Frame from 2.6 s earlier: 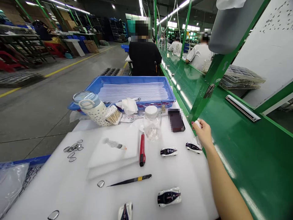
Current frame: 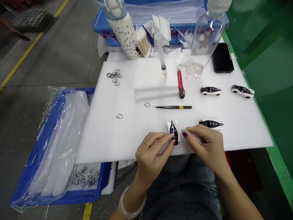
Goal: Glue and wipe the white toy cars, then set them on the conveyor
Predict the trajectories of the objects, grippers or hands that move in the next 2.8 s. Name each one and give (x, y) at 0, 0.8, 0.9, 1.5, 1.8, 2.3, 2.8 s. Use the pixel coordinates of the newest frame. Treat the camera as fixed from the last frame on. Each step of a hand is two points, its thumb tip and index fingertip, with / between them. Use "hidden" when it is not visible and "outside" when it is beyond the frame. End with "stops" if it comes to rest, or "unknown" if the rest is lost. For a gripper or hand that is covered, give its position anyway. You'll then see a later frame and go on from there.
left hand: (170, 140)/(173, 135) (169, 137)/(171, 128) stops
right hand: (186, 132)/(183, 133) (180, 133)/(179, 133) (180, 133)/(179, 133) (179, 133)/(179, 133) (183, 132)/(180, 134) (180, 133)/(180, 134) (180, 133)/(180, 134)

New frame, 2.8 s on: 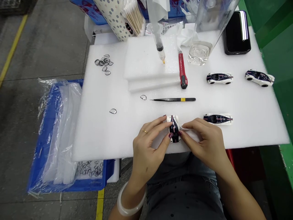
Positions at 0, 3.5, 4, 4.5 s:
white and navy toy car: (174, 128) outside stops
white wiping cloth: (184, 128) (285, 99) stops
right hand: (182, 130)/(182, 130) (288, 36)/(270, 26) (253, 44)/(239, 41) (238, 22)/(220, 17)

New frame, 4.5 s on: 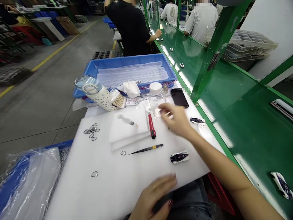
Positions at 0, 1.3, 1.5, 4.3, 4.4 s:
white and navy toy car: (179, 157) (169, 167) (169, 166) hidden (167, 165)
glue syringe: (128, 121) (191, 150) (181, 153) (195, 148) (200, 153)
right hand: (164, 110)/(159, 105) (171, 147)/(182, 156) (168, 149)/(181, 157) (185, 145)/(191, 156) (186, 149)/(192, 160)

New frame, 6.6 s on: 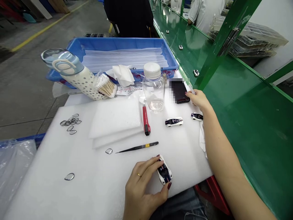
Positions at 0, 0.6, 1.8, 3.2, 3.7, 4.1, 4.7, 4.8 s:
white and navy toy car: (164, 170) (163, 171) (162, 170) (162, 180) (161, 177) stops
glue syringe: (192, 90) (192, 87) (201, 84) (205, 148) (207, 164) (195, 161) (193, 163) (193, 165)
left hand: (162, 175)/(163, 163) (161, 175)/(162, 162) (162, 176)/(162, 163) (165, 181)/(164, 167) (166, 178)/(162, 165) stops
right hand: (186, 93)/(187, 96) (188, 87)/(184, 89) (190, 84)/(193, 91) (179, 137)/(188, 153) (216, 174)/(198, 179) (214, 160)/(191, 176) (210, 158)/(189, 177) (209, 165)/(188, 180)

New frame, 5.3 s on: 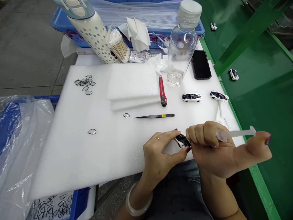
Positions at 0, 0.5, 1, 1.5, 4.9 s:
white and navy toy car: (182, 141) (184, 145) (173, 149) stops
white and navy toy car: (234, 75) (234, 75) (234, 75) (240, 84) (205, 111)
white wiping cloth: (221, 114) (221, 114) (221, 114) (221, 114) (191, 20)
glue syringe: (228, 134) outside (142, 71) stops
clear bottle with white cap: (182, 45) (182, 45) (182, 45) (182, 45) (178, 53)
left hand: (183, 144)/(180, 133) (182, 151)/(183, 138) (204, 208)/(224, 197) (216, 211)/(235, 215) unknown

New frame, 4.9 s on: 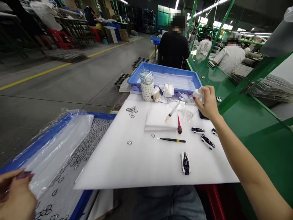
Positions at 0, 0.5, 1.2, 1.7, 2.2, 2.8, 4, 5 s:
white and navy toy car: (185, 163) (185, 163) (185, 163) (185, 163) (185, 163) (186, 159) (186, 162) (261, 175)
white wiping cloth: (198, 95) (218, 113) (202, 95) (179, 151) (187, 161) (197, 165) (194, 164) (209, 160)
clear bottle with white cap: (192, 107) (223, 98) (194, 107) (194, 105) stops
right hand: (196, 96)/(198, 90) (229, 99)/(227, 100) (199, 95)/(201, 91) (181, 156)/(178, 158) (189, 165)/(184, 164) (193, 163)/(191, 164) (196, 161)/(193, 166) (255, 172)/(265, 166)

